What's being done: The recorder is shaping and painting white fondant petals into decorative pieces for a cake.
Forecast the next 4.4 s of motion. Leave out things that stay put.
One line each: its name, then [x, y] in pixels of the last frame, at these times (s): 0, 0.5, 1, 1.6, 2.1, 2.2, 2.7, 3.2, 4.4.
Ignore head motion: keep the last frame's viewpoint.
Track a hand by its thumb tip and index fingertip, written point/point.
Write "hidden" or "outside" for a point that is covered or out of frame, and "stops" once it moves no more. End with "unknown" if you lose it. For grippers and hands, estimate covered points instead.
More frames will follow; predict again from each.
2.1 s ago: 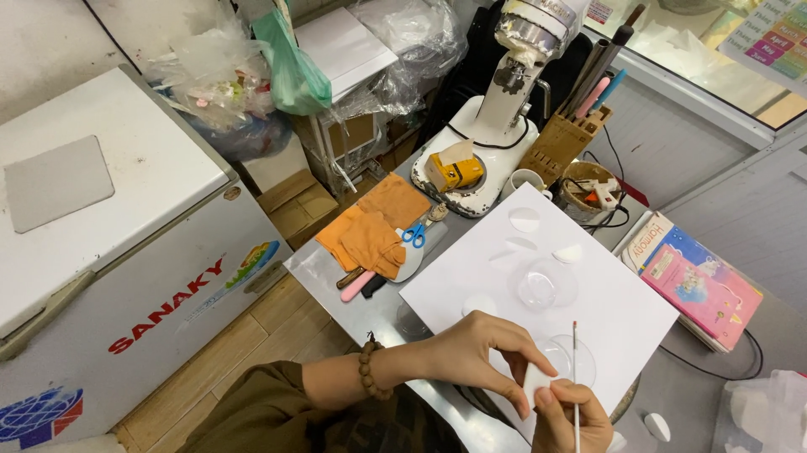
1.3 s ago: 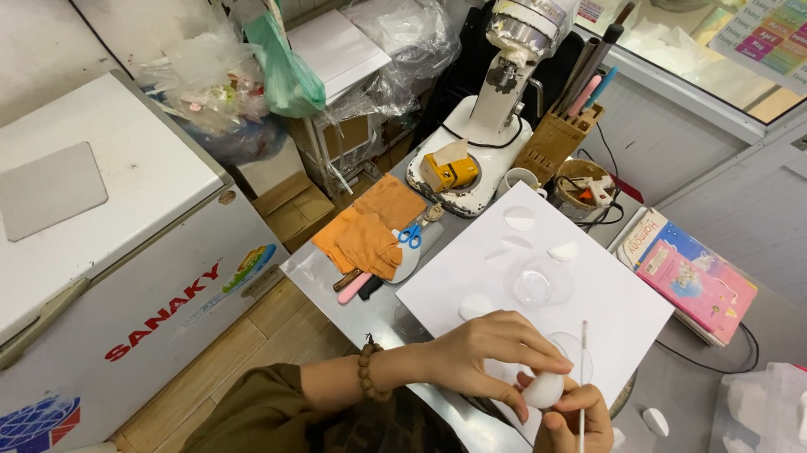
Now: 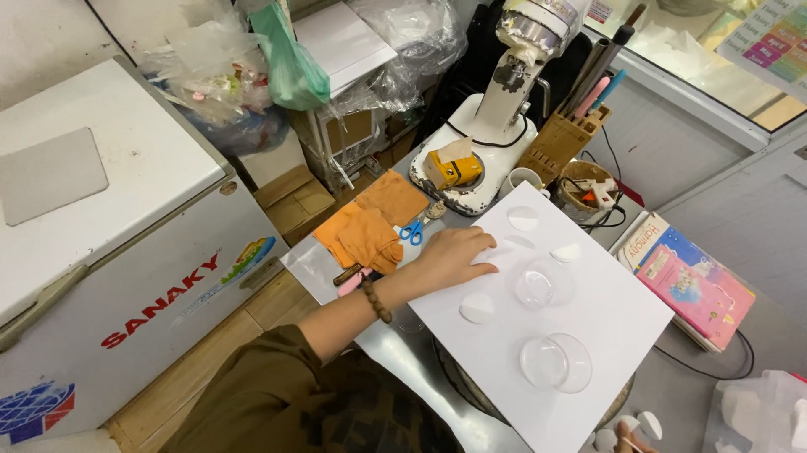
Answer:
thin white paintbrush: hidden hidden hidden [636, 404] [610, 398] [595, 391] [634, 407] [574, 383] [614, 403]
white fondant petal: [477, 308] [477, 308] [477, 308] [477, 308] [500, 312] [526, 350] [521, 351] [535, 368] [547, 399]
white fondant petal: [520, 242] [528, 247] [546, 373] [570, 393] [543, 378] [527, 375] [570, 379] [531, 374] hidden
left hand: [494, 269]/[490, 249] [513, 249]/[512, 243] [522, 368]/[532, 363] [481, 303]/[475, 297] [496, 310]/[502, 302] [511, 344]/[526, 337] [513, 342]/[518, 329] [525, 354]/[553, 344] [518, 415]/[529, 385]

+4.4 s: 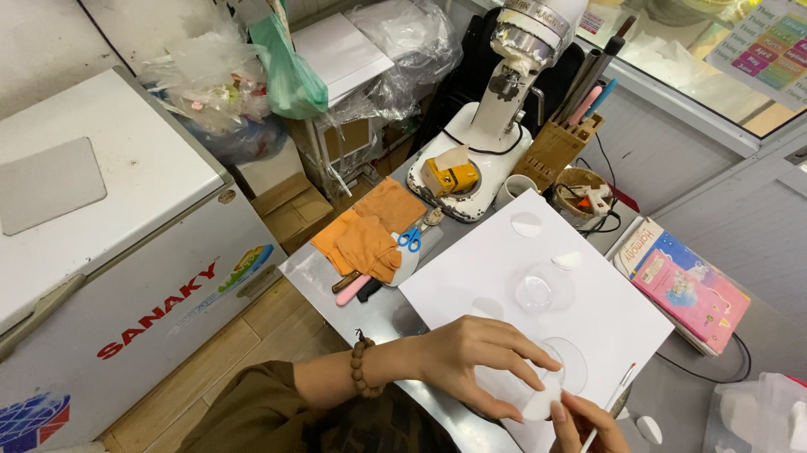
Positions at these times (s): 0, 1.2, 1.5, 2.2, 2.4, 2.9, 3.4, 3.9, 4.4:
thin white paintbrush: [609, 406] [593, 372] [620, 399] [579, 411] [620, 384] [590, 248] [685, 335] [676, 383] hidden
white fondant petal: [541, 401] [507, 335] [512, 341] [528, 374] [514, 358] [480, 325] [505, 333] [520, 335] [552, 387]
white fondant petal: [567, 259] [567, 259] [567, 259] [567, 259] [567, 259] [602, 279] [640, 300] [636, 372] [573, 430]
left hand: [513, 418]/[524, 388] [489, 337]/[506, 317] [494, 335]/[513, 327] [512, 359]/[527, 357] [500, 348]/[518, 342] [465, 314]/[482, 311] [493, 322]/[508, 321] [506, 331]/[515, 324] [523, 407]/[533, 381]
right hand: [557, 403]/[567, 398] [584, 358]/[581, 360] [633, 409]/[616, 397] [608, 444]/[591, 421] [630, 415]/[619, 389] [569, 269]/[563, 249] [659, 309]/[666, 294] [641, 382]/[665, 376] outside

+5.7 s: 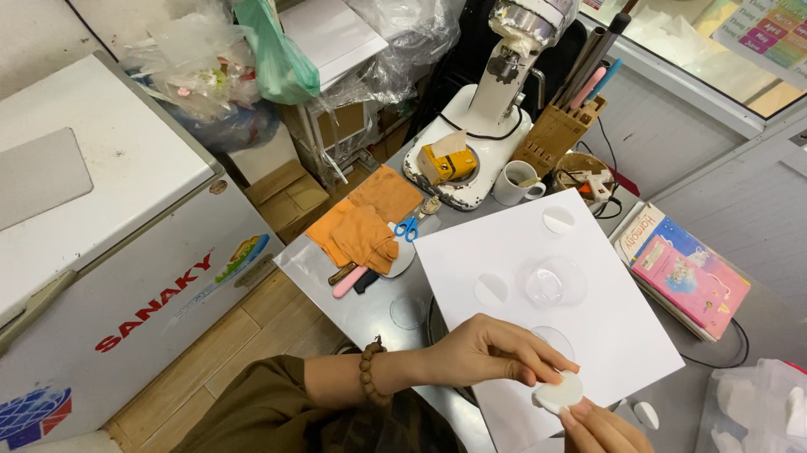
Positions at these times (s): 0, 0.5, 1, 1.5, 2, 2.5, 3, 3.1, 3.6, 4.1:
thin white paintbrush: hidden [591, 427] [586, 424] [575, 397] [613, 392] [597, 374] [597, 392] [594, 391] [574, 392] [589, 368]
white fondant petal: [559, 391] [550, 391] [534, 386] [520, 374] [533, 359] [520, 327] [536, 354] [533, 352] [530, 354] [522, 335]
left hand: [533, 381]/[544, 385] [541, 387]/[552, 376] [537, 383]/[539, 371] [529, 366]/[524, 352] [527, 353]/[534, 340] [511, 317]/[520, 313] [522, 338]/[534, 339] [521, 337]/[532, 336] [519, 337]/[531, 336] [511, 322]/[521, 322]
right hand: [568, 409]/[568, 412] [542, 398]/[557, 404] [539, 392]/[554, 395] [527, 377]/[544, 368] [598, 380]/[582, 360] [576, 359]/[576, 360] [637, 428]/[605, 394] [631, 429]/[603, 394] [615, 435]/[591, 395] [568, 351]/[576, 362]

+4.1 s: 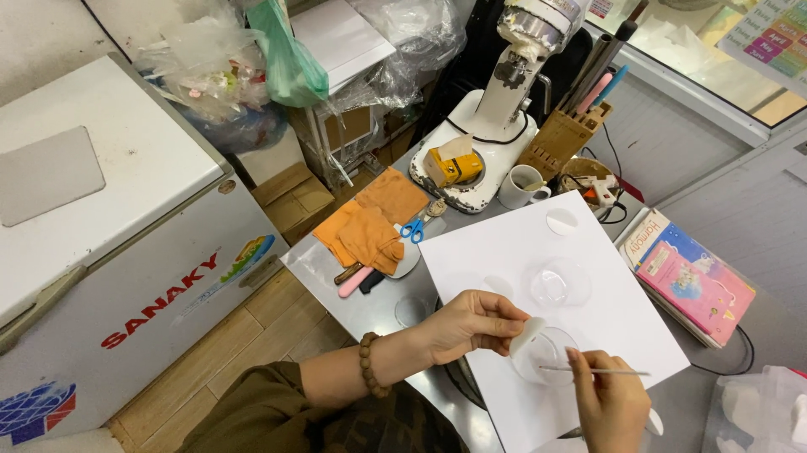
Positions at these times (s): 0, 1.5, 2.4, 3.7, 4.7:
thin white paintbrush: [593, 370] [554, 408] [586, 392] [530, 336] [544, 333]
white fondant petal: [526, 335] [530, 352] [532, 407] [492, 291] [485, 301]
white fondant petal: [497, 286] [497, 286] [475, 286] hidden hidden
left hand: [515, 322]/[525, 322] [519, 334]/[531, 334] [484, 285]/[485, 272] [485, 269]/[470, 272] [478, 289]/[489, 278]
right hand: [572, 352]/[580, 364] [587, 434]/[577, 410] [534, 400]/[535, 392] [504, 307]/[511, 309] [501, 322]/[512, 325]

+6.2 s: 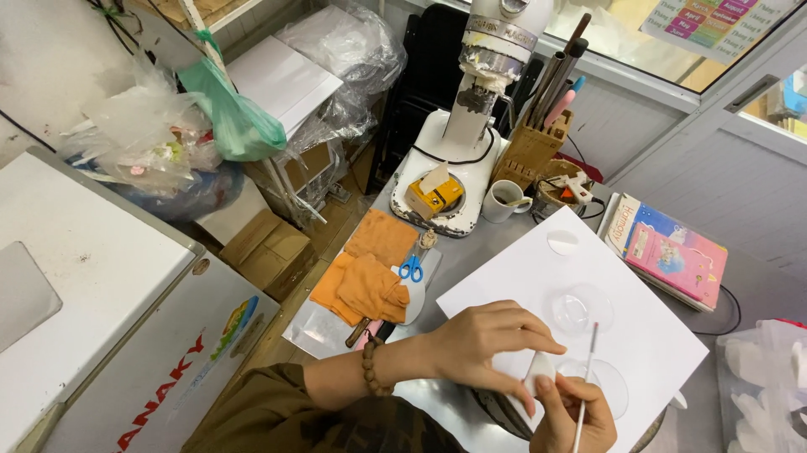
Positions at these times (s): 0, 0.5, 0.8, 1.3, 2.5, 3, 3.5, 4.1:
thin white paintbrush: [585, 388] [575, 384] [589, 399] [590, 404] hidden hidden hidden [608, 386]
white square board: [574, 341] [574, 341] [574, 341] [574, 341] [585, 355] [568, 343] stops
white fondant petal: [541, 374] [543, 400] [543, 395] [556, 415] hidden hidden hidden hidden
white fondant petal: [562, 243] [562, 243] [562, 243] [562, 243] [562, 243] [548, 241] [597, 364] [539, 381]
left hand: [533, 406]/[557, 351] [512, 421]/[549, 375] [527, 435]/[571, 383] [530, 445]/[571, 403] outside [549, 251]/[544, 234] [596, 372]/[575, 344] [545, 358]/[528, 339]
right hand: [544, 381]/[554, 387] [555, 415]/[566, 414] [542, 406]/[563, 416] [562, 428]/[569, 434] unknown

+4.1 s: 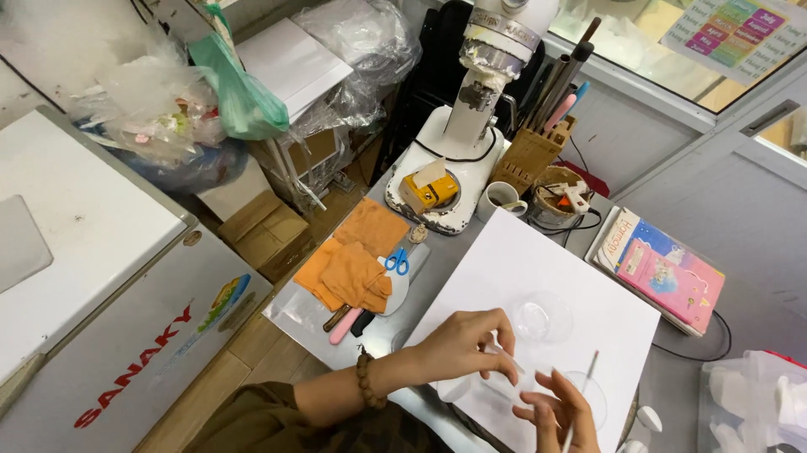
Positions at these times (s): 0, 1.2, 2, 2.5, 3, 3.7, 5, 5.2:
thin white paintbrush: [580, 400] [609, 434] [614, 436] [616, 437] [573, 418] [583, 409] [607, 447] [640, 446]
white fondant petal: [504, 384] [546, 437] [560, 421] [560, 417] [541, 408] [572, 432] [560, 424] [553, 412]
white fondant petal: hidden [519, 391] [516, 365] [528, 377] [542, 404] hidden hidden hidden
left hand: [513, 361]/[499, 340] [518, 372]/[521, 362] [514, 371]/[508, 353] [528, 389]/[536, 370] [542, 396]/[566, 386] [541, 448]/[557, 437] [532, 438]/[547, 414] [526, 424]/[551, 399]
right hand: [549, 400]/[560, 380] [551, 436]/[567, 433] [566, 437]/[574, 438] [567, 424]/[577, 424] [552, 425]/[552, 408] [594, 419]/[584, 406] [536, 441]/[555, 428] outside/[628, 434]

